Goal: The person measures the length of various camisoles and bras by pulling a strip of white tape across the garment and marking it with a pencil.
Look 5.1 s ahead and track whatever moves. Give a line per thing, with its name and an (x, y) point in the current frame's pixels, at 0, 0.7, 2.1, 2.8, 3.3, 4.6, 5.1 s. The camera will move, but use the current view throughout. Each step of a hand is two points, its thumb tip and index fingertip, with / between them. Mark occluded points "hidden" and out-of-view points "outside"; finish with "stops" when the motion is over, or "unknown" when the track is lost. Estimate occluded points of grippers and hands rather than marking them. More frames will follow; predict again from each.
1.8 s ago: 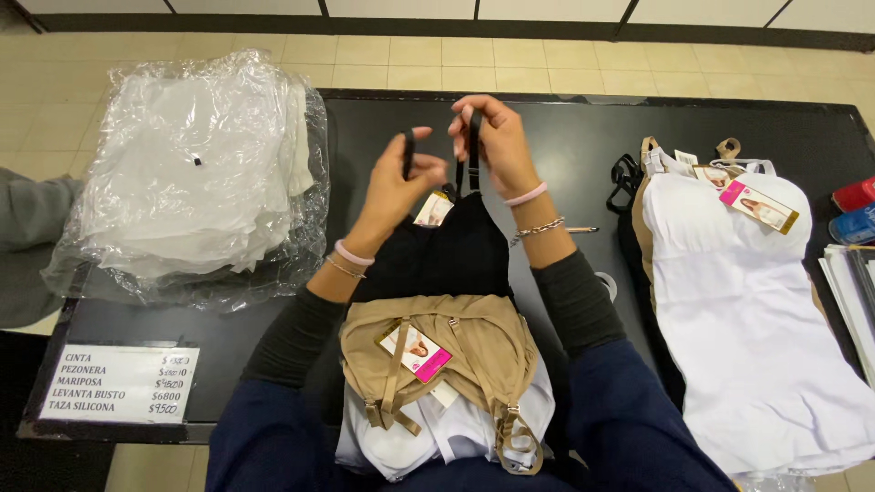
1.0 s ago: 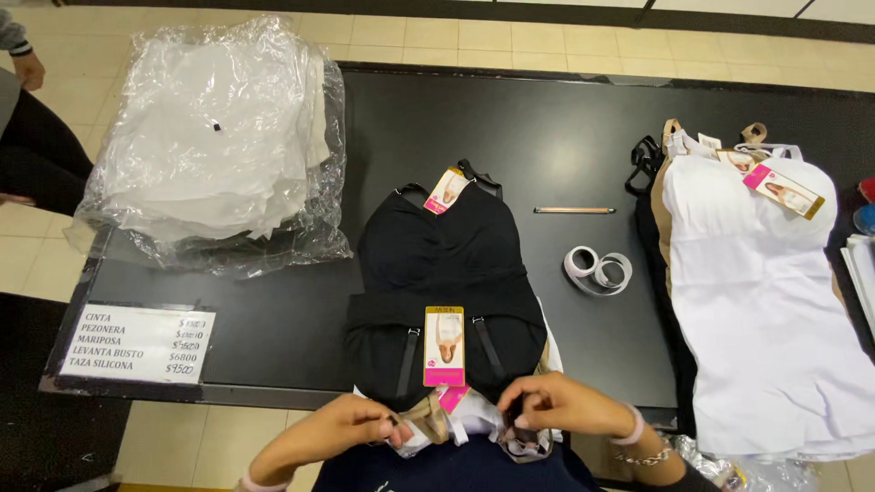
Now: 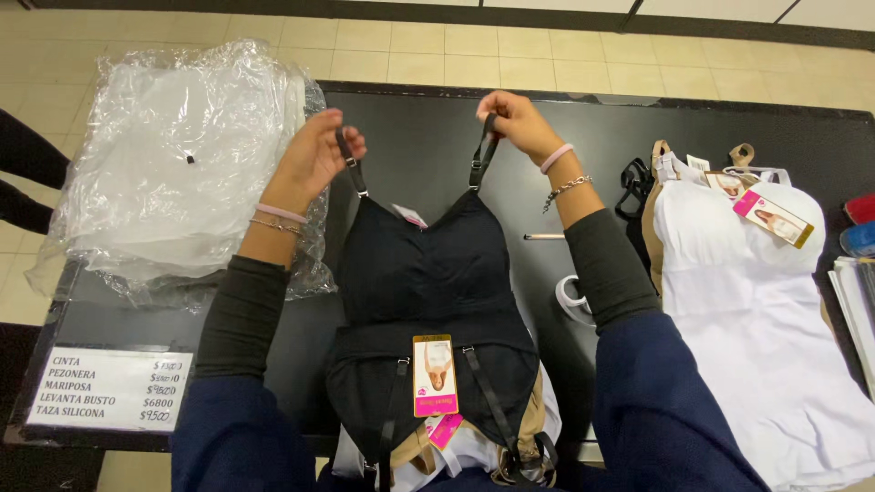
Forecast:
black camisole: (427, 267) (433, 271) (431, 260) (434, 276) (443, 245) (453, 226) (453, 226)
left hand: (339, 118)/(338, 113) (341, 129)/(338, 123) (372, 235)/(365, 227) (393, 237)/(370, 230) (383, 201)/(373, 198) (427, 247)/(435, 212) (524, 285)/(532, 265)
right hand: (476, 116)/(476, 111) (517, 123)/(542, 139) (435, 210)/(433, 202) (483, 283)/(465, 266) (474, 275)/(450, 249) (497, 326)/(490, 307) (595, 340)/(610, 299)

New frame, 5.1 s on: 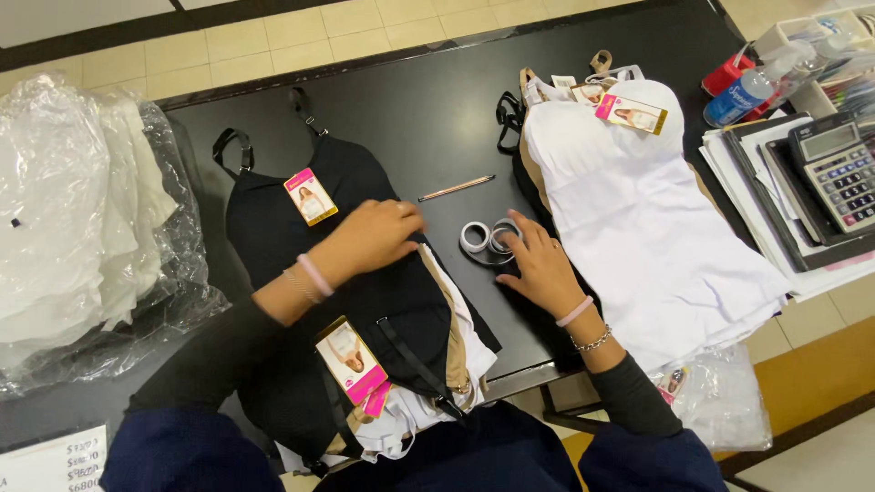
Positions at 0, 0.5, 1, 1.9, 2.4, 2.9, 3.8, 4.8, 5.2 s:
black camisole: (353, 348) (353, 348) (353, 348) (353, 348) (370, 318) (405, 299) (440, 285) stops
roll of white label tape: (476, 238) (469, 232) (361, 301) (272, 367) (260, 342) (281, 324) (89, 413) (188, 269) (169, 236)
orange pencil: (457, 187) (457, 187) (457, 187) (447, 227) (467, 282) (494, 250) (270, 311) (305, 414) (325, 371)
left hand: (416, 249)/(420, 228) (458, 248)/(455, 238) (360, 323)/(351, 311) (310, 377)/(287, 367) (306, 351)/(290, 360) (331, 329)/(317, 330) (198, 383)/(186, 361) (236, 258)/(242, 258) (236, 224)/(242, 225)
right hand: (502, 280)/(501, 237) (527, 294)/(542, 288) (514, 233)/(507, 218) (444, 252)/(462, 237) (448, 317)/(476, 308) (483, 274)/(511, 264) (272, 336)/(305, 323) (305, 440)/(326, 440) (320, 399)/(347, 404)

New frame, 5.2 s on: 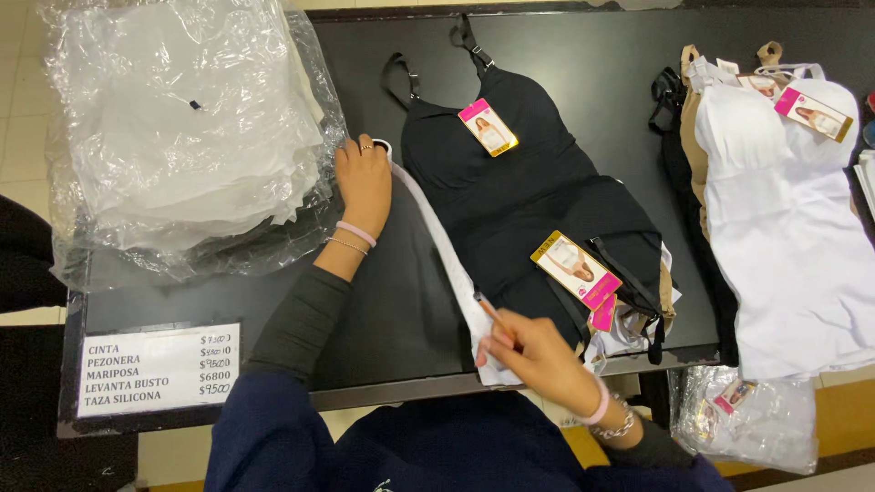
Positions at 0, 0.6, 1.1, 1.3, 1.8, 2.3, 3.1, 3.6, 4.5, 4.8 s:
roll of white label tape: (379, 152) (463, 164) (480, 128) (445, 119) (442, 120) (443, 127) (442, 128) (444, 105) stops
orange pencil: (496, 317) (550, 281) (633, 261) (625, 231) (560, 272) (519, 320) (454, 138) (442, 115) (456, 282) (462, 265)
left hand: (373, 156)/(376, 159) (471, 174)/(460, 172) (476, 153)/(469, 138) (427, 140)/(432, 129) (419, 174)/(441, 148) (443, 197)/(462, 174) (473, 211)/(468, 178) (481, 184)/(475, 155) (475, 174)/(463, 143) (477, 165)/(460, 139)
right hand: (482, 343)/(516, 353) (523, 314)/(556, 311) (602, 291)/(641, 285) (598, 275)/(638, 270) (540, 305)/(573, 306) (506, 352)/(536, 351) (470, 148)/(464, 120) (455, 116)/(446, 101) (466, 276)/(474, 250) (487, 231)/(484, 234)

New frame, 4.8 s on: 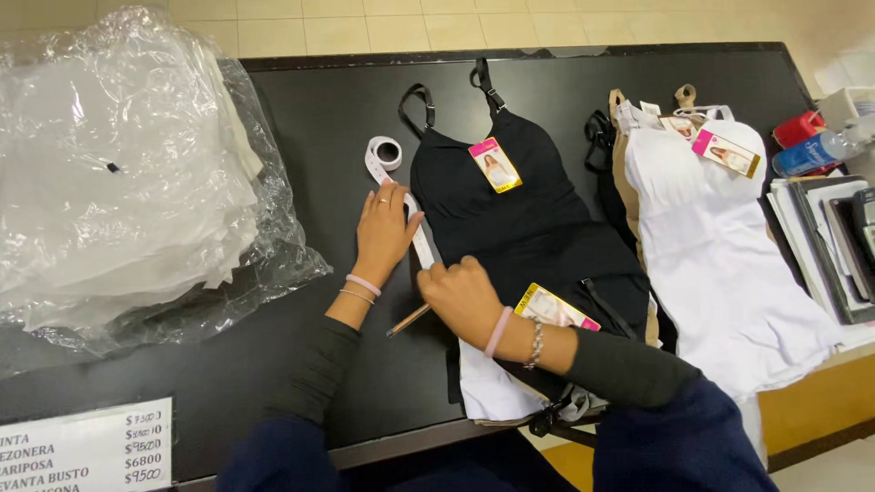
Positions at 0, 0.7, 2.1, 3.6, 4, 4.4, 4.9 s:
orange pencil: (412, 318) (497, 131) (434, 140) (414, 167) (415, 170) (416, 169) (433, 140)
left hand: (424, 213)/(406, 189) (412, 212)/(394, 185) (405, 207)/(391, 204) stops
right hand: (435, 283)/(433, 286) (449, 172)/(443, 183) (385, 162)/(404, 191) (384, 188)/(398, 188) (385, 191)/(398, 191) (388, 187)/(400, 187) (391, 174)/(407, 173)

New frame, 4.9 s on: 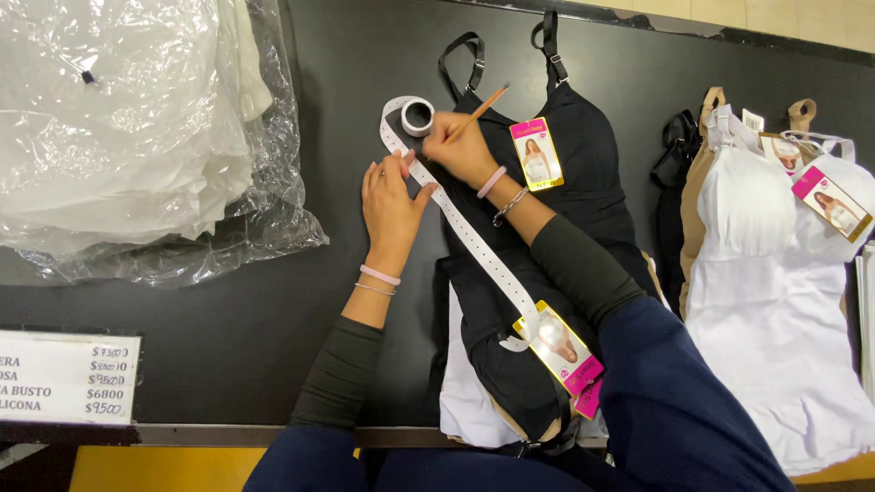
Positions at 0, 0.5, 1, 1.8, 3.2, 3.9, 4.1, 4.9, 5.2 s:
orange pencil: (479, 112) (457, 158) (416, 136) (403, 168) (559, 114) (550, 122) (552, 121) (553, 127) (554, 134)
left hand: (436, 189)/(407, 180) (432, 200)/(403, 185) (422, 197)/(396, 179) (408, 180)/(402, 175) (521, 162)/(526, 170) (537, 164)/(522, 177) (534, 170)/(525, 168) stops
right hand: (421, 142)/(440, 146) (459, 182)/(474, 184) (416, 177)/(423, 169) (412, 172)/(412, 166) (538, 153)/(541, 150) (548, 159)/(548, 161) (551, 159)/(550, 163) (535, 167)/(543, 165) (536, 173)/(544, 170)

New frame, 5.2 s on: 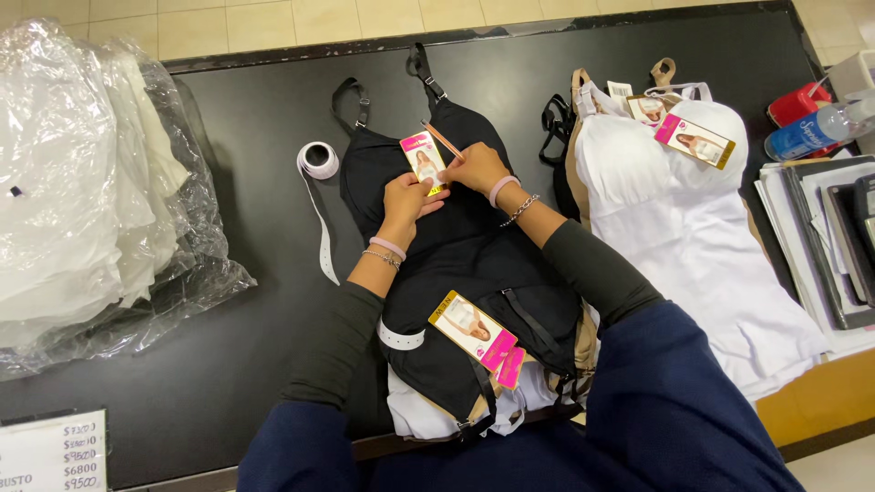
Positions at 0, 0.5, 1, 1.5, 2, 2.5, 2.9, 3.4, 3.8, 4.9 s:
black camisole: (479, 307) (479, 307) (479, 307) (479, 307) (479, 307) (472, 295) (471, 255) (435, 176) (441, 180) (422, 180)
orange pencil: (444, 142) (444, 140) (449, 134) (444, 126) (562, 246) (578, 275) (608, 237) (464, 101) (454, 112) (468, 101)
left hand: (431, 178)/(430, 176) (430, 176)/(429, 174) (429, 172)/(427, 174) (421, 177)/(413, 181) (394, 320)/(410, 293) (437, 385)/(437, 357) (443, 311)/(470, 308) (368, 146)/(372, 94) (436, 115)/(399, 85) (370, 199)/(371, 183)
right hand: (439, 179)/(447, 175) (433, 176)/(446, 180) (443, 175)/(443, 177) (441, 148)/(450, 155) (556, 263)/(564, 260) (553, 304)/(568, 314) (583, 264)/(573, 288) (470, 124)/(453, 124) (455, 139)/(447, 139) (473, 130)/(461, 131)

